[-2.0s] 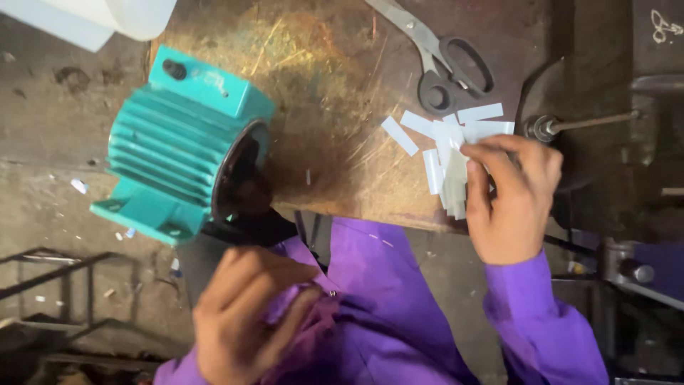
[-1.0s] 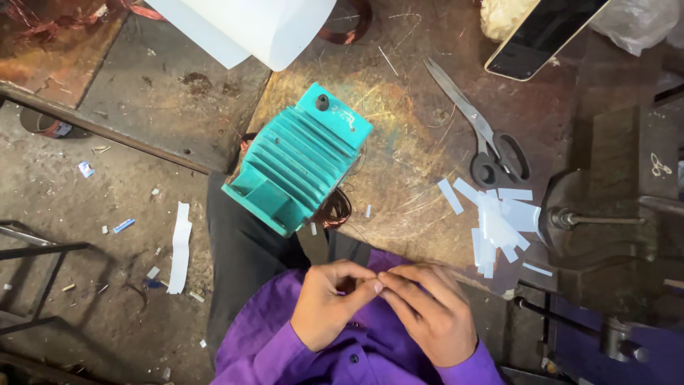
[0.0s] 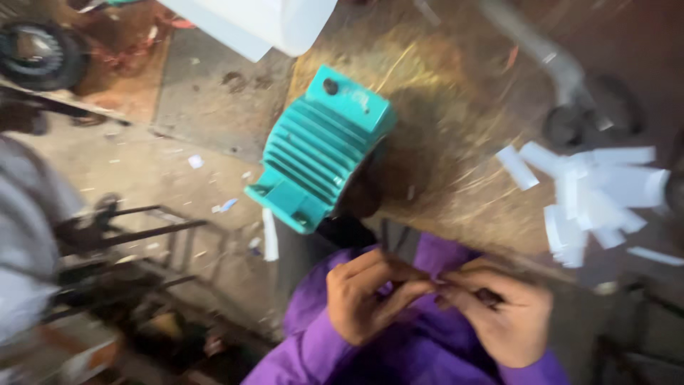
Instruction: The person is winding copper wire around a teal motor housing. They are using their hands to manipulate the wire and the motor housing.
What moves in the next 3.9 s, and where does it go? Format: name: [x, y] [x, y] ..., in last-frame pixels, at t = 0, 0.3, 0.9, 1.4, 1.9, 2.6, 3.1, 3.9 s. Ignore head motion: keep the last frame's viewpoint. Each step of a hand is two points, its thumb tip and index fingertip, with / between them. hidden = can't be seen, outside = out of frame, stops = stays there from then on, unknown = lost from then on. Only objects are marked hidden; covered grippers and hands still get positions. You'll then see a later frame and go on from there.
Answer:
teal motor housing: [321, 150] [321, 150] [324, 165] [320, 163] [321, 161] [330, 144] [335, 150] [341, 124]
white insulation strip: hidden [394, 252] [366, 229] [343, 211] hidden hidden hidden hidden
left hand: [427, 292]/[421, 280] [353, 276]/[334, 260] [283, 217]/[284, 156] [287, 207]/[283, 167] [285, 197]/[284, 161] [291, 140]/[299, 118] [303, 130]/[288, 121] [317, 129]/[320, 118]
right hand: [445, 291]/[446, 279] [419, 258]/[415, 254] [344, 216]/[355, 210] [347, 219]/[355, 209] [347, 226]/[343, 201] [408, 177]/[405, 153] [388, 201]/[400, 178] [378, 170]/[380, 143]

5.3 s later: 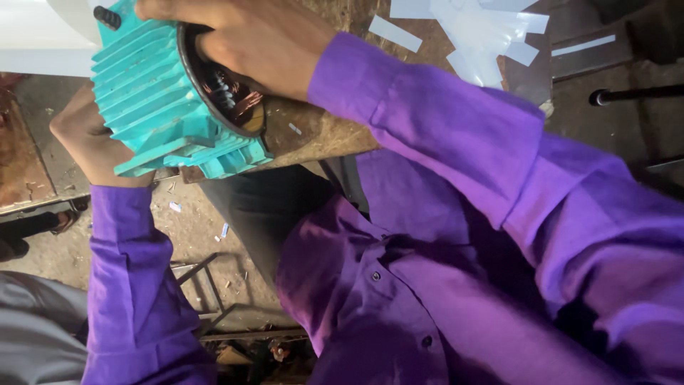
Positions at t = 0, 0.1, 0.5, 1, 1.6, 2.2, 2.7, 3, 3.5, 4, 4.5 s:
teal motor housing: [171, 94] [165, 88] [133, 92] [122, 97] [126, 97] [131, 92] [122, 98] [130, 97] [139, 98] [129, 102] [138, 78]
left hand: [150, 95]/[142, 88] [155, 94]/[142, 87] [140, 111]/[117, 92] [119, 108]/[109, 89] [123, 111]/[115, 105] [128, 114]/[113, 101] [117, 117]/[106, 107] [127, 117]/[116, 108] [131, 117]/[112, 102] [121, 114]/[107, 104] [131, 92]/[119, 90]
right hand: [206, 48]/[193, 39] [200, 35]/[155, 14] [164, 39]/outside [155, 43]/[87, 13] [167, 53]/[113, 39] [185, 59]/[128, 41] [177, 64]/[116, 46] [178, 67]/[112, 42] [187, 66]/[120, 47] [187, 72]/[137, 57] [195, 45]/[150, 12]

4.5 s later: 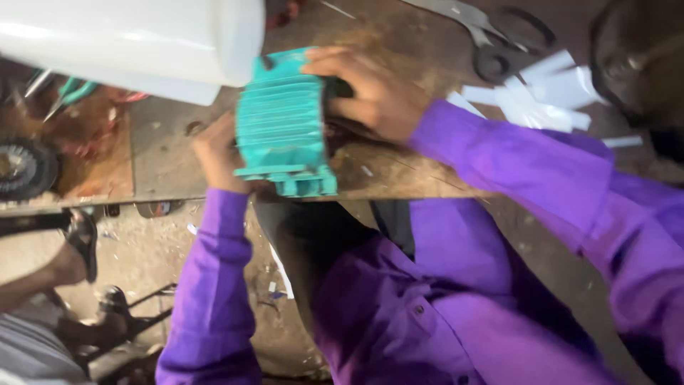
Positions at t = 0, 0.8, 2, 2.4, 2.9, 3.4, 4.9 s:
teal motor housing: [283, 123] [288, 121] [284, 143] [284, 143] [284, 143] [284, 143] [285, 100]
white insulation strip: [463, 104] [463, 104] [463, 104] [504, 191] [447, 222] [435, 242] hidden
left hand: [259, 129]/[251, 125] [260, 122]/[254, 108] [263, 239]/[242, 230] [440, 255]/[433, 244] [433, 226]/[431, 231] [421, 243]/[419, 236] [225, 53]/[237, 89]
right hand: [332, 111]/[314, 84] [320, 107]/[312, 92] [460, 223]/[480, 161] [509, 198]/[520, 200] [446, 233]/[442, 205] [445, 242]/[445, 231] [333, 96]/[333, 84]

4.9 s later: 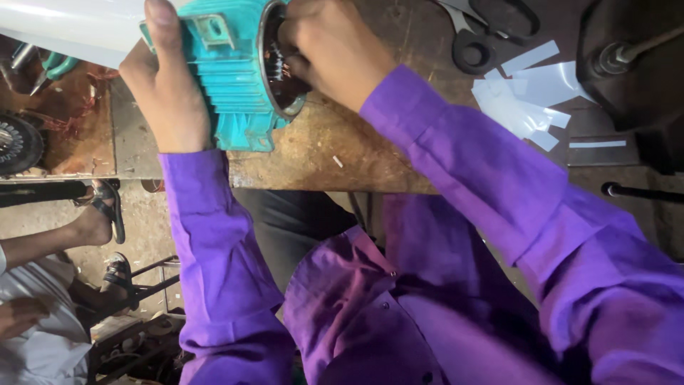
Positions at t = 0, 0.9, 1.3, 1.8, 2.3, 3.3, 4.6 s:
teal motor housing: [235, 70] [228, 74] [231, 71] [235, 69] [235, 112] [240, 137] [225, 83]
white insulation strip: hidden hidden hidden hidden hidden [344, 104] [287, 82]
left hand: [155, 17]/[186, 58] [152, 17]/[183, 29] [156, 8]/[193, 46] [158, 7]/[190, 31] [174, 94]/[191, 73] [213, 193]/[199, 118] [164, 4]/[176, 64]
right hand: [293, 64]/[291, 50] [287, 68]/[279, 51] [287, 56]/[281, 46] [298, 53]/[289, 43] [292, 93]/[291, 78] [404, 146]/[398, 127] [289, 87]/[288, 71]

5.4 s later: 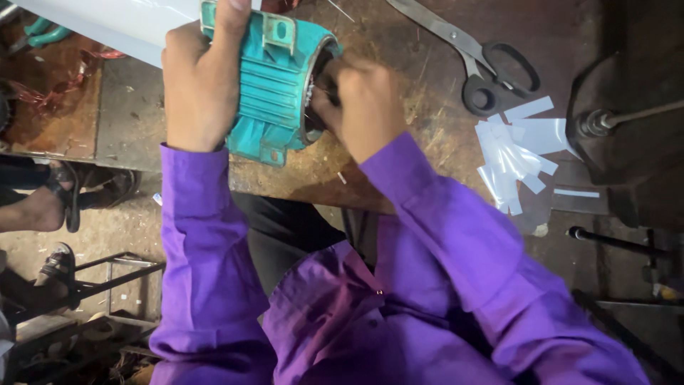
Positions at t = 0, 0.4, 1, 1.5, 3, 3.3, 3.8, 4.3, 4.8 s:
teal motor housing: [273, 83] [274, 102] [291, 125] [298, 128] [297, 128] [298, 130] [301, 124] [303, 127] [295, 129]
left hand: [237, 1]/[237, 62] [226, 61]/[231, 61] [267, 101]/[254, 58] [283, 96]/[277, 56] [285, 105]/[274, 53] [283, 104]/[277, 60] [282, 97]/[276, 62] [292, 108]/[290, 93] [284, 106]/[282, 75]
right hand: [320, 92]/[324, 81] [324, 108]/[327, 92] [344, 124]/[346, 108] [346, 137]/[348, 113] [344, 130]/[346, 111] [345, 129]/[345, 116] [352, 119]/[365, 97] [345, 125]/[346, 111] [339, 144]/[345, 117]

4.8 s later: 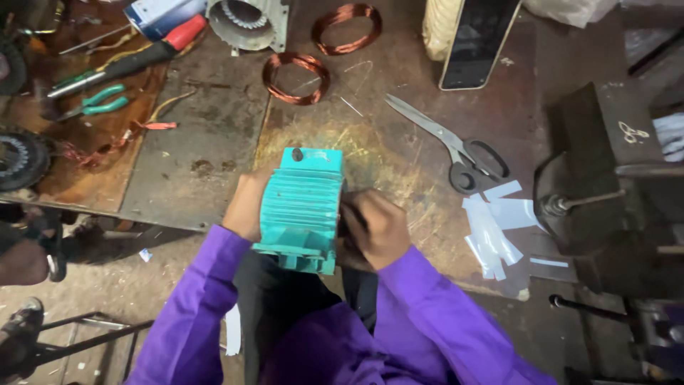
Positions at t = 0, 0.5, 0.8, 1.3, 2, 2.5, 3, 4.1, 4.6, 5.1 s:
left hand: [292, 189]/[293, 165] [289, 195]/[293, 173] [289, 192]/[295, 158] [289, 195]/[287, 143] [278, 192]/[287, 145] [236, 254]/[251, 214] [283, 276]/[267, 263] [313, 260]/[302, 245] [319, 262]/[301, 245] [314, 260]/[298, 246]
right hand: [339, 226]/[347, 205] [345, 213]/[347, 202] [342, 209]/[344, 202] [344, 203]/[349, 196] [345, 204]/[354, 201] [334, 232]/[345, 226] [338, 267]/[330, 240] [337, 249]/[337, 231] [342, 254]/[338, 235] [341, 250]/[341, 235]

